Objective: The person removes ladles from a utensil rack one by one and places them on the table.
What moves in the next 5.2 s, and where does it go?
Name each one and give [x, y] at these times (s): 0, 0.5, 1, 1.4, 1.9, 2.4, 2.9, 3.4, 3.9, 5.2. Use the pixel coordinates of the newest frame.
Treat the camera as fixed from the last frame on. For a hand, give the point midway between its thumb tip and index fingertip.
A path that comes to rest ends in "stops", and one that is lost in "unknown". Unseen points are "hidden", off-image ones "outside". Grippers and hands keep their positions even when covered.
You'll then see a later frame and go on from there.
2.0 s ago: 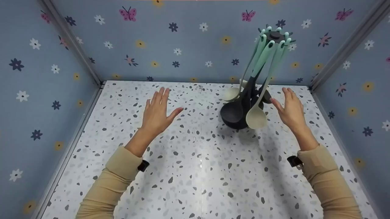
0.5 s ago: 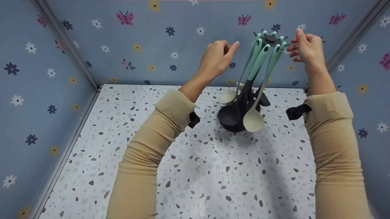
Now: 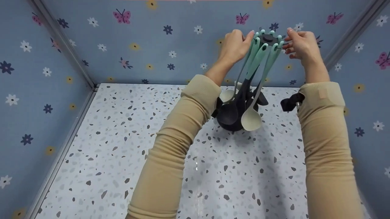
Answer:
black utensil rack with hanging utensils: [249, 86] [249, 86] [250, 86] [246, 86] [245, 86] [239, 87] [229, 90] [219, 92] [212, 95] [210, 96]
black ladle with mint handle: [245, 85] [245, 85] [245, 85] [241, 86] [239, 85] [231, 86] [221, 88] [208, 91] [200, 95] [199, 96]
cream ladle with mint handle: [260, 87] [260, 87] [260, 87] [257, 88] [254, 88] [247, 89] [237, 92] [225, 96] [217, 100] [215, 101]
left hand: [244, 39] [251, 38] [250, 37] [243, 38] [239, 39] [231, 39] [218, 42] [205, 46] [194, 50] [195, 52]
right hand: [280, 33] [276, 35] [274, 36] [271, 35] [269, 35] [264, 38] [253, 39] [240, 43] [232, 46] [230, 46]

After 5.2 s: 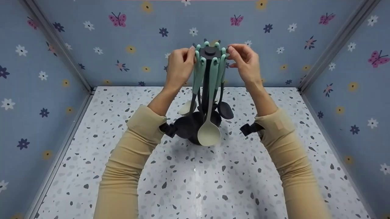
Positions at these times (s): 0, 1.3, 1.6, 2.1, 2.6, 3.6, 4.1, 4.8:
black ladle with mint handle: [194, 97] [195, 97] [195, 97] [195, 97] [195, 98] [190, 98] [174, 101] [170, 118]
left hand: [190, 53] [185, 90] [188, 101] [190, 107] [188, 109] [182, 109] [171, 114] [167, 130]

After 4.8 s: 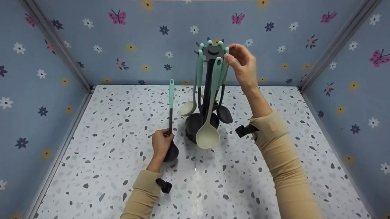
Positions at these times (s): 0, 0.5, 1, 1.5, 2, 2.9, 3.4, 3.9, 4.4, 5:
black ladle with mint handle: [171, 117] [172, 127] [174, 131] stops
left hand: [167, 129] [168, 137] [169, 139] [169, 138] [169, 138] [177, 123] [187, 112] [194, 104] [198, 104] [194, 105]

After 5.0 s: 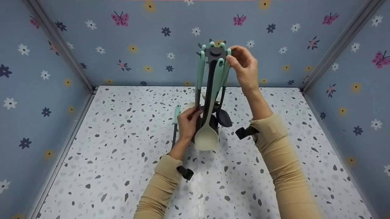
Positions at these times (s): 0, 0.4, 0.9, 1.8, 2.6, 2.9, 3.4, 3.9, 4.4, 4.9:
second black ladle with mint handle: [199, 96] [197, 95] [190, 93] [165, 103] [158, 121] [158, 127] [158, 133] stops
left hand: [196, 106] [194, 105] [187, 103] [163, 112] [154, 129] [153, 134] [152, 139] stops

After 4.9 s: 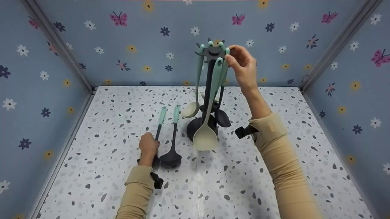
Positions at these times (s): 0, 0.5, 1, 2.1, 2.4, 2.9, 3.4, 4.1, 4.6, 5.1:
cream ladle with mint handle: [210, 104] [210, 104] [210, 104] [210, 104] [211, 104] [211, 104] [211, 103] [212, 104] [211, 106] [199, 109]
left hand: [151, 138] [162, 127] [179, 118] [205, 115] [205, 115] [205, 116] [206, 116] [206, 118] [204, 119] [193, 121]

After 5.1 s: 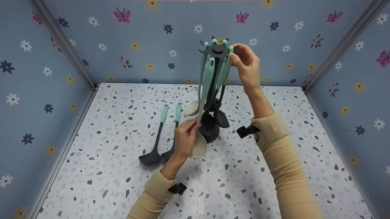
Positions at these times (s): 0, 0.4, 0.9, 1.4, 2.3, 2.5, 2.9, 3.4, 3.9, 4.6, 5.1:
cream ladle with mint handle: [202, 107] [190, 108] [167, 107] [150, 111] [140, 122] [140, 126] [142, 130] [141, 132] [142, 132] [144, 127] [144, 127]
left hand: [195, 119] [185, 120] [164, 118] [145, 120] [133, 131] [134, 134] [133, 133] [132, 135] [132, 135] [138, 132] [154, 116]

